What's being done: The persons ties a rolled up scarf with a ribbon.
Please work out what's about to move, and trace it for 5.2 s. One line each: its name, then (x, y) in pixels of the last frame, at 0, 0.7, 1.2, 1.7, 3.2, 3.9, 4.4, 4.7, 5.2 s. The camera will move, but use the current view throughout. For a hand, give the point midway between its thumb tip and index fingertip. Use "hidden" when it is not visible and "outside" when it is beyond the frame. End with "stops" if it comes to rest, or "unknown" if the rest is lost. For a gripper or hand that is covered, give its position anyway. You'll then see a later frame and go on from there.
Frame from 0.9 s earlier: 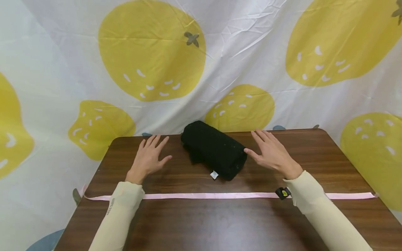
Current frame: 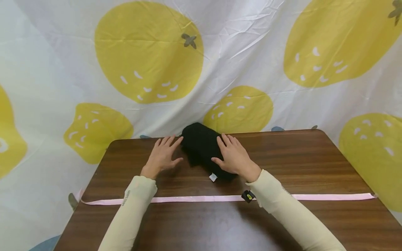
black rolled-up scarf: (209, 149) (211, 146) (212, 146) (214, 147) (216, 149) stops
left hand: (186, 147) (194, 146) (197, 147) (205, 147) (209, 149) (209, 147) (206, 144) (205, 144) (203, 143)
right hand: (216, 147) (211, 158) (220, 153) (226, 151) (231, 151) stops

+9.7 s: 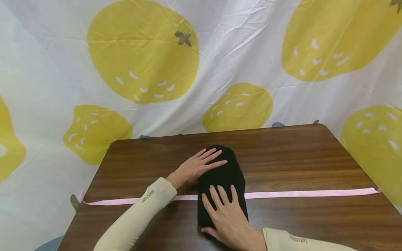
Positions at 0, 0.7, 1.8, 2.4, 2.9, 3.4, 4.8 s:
black rolled-up scarf: (222, 184) (222, 184) (220, 192) stops
left hand: (220, 166) (216, 170) (200, 163) (192, 165) (188, 167) (187, 178) (186, 190)
right hand: (204, 208) (204, 209) (217, 196) (231, 177) (242, 169) (251, 179) (254, 189)

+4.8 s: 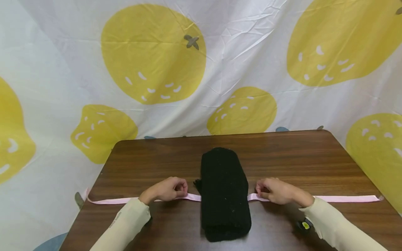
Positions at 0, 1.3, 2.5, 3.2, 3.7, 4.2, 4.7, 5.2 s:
pink ribbon: (196, 198) (193, 186) (193, 188) (192, 187) (192, 186) (193, 183) (194, 182) (196, 179)
left hand: (189, 190) (190, 181) (184, 183) (182, 180) (181, 177) (183, 174) (185, 171) (191, 167)
right hand: (258, 191) (255, 180) (264, 185) (266, 182) (269, 181) (268, 178) (264, 173) (259, 168)

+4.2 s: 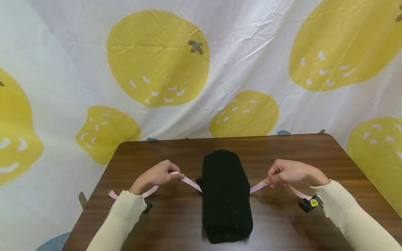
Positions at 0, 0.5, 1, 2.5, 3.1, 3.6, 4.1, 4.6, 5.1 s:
pink ribbon: (195, 185) (196, 184) (199, 182) (206, 176) (209, 176) (212, 178) (214, 178) (224, 166) (224, 165)
left hand: (185, 176) (188, 174) (194, 169) (208, 164) (215, 165) (221, 167) (224, 169) (223, 167) (223, 162)
right hand: (270, 181) (266, 177) (261, 171) (249, 167) (241, 165) (233, 165) (226, 163) (222, 168) (221, 166)

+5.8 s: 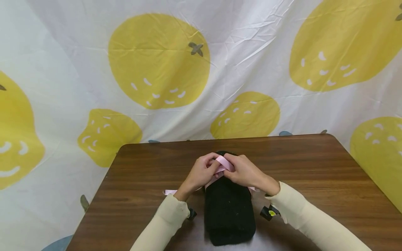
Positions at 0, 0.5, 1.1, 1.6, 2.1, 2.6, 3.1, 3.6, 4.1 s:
left hand: (223, 159) (220, 157) (218, 155) (216, 154) (213, 153) (208, 151) (201, 149) (195, 149) (186, 149)
right hand: (224, 166) (225, 161) (225, 155) (230, 152) (234, 149) (241, 146) (251, 144) (261, 142) (271, 140)

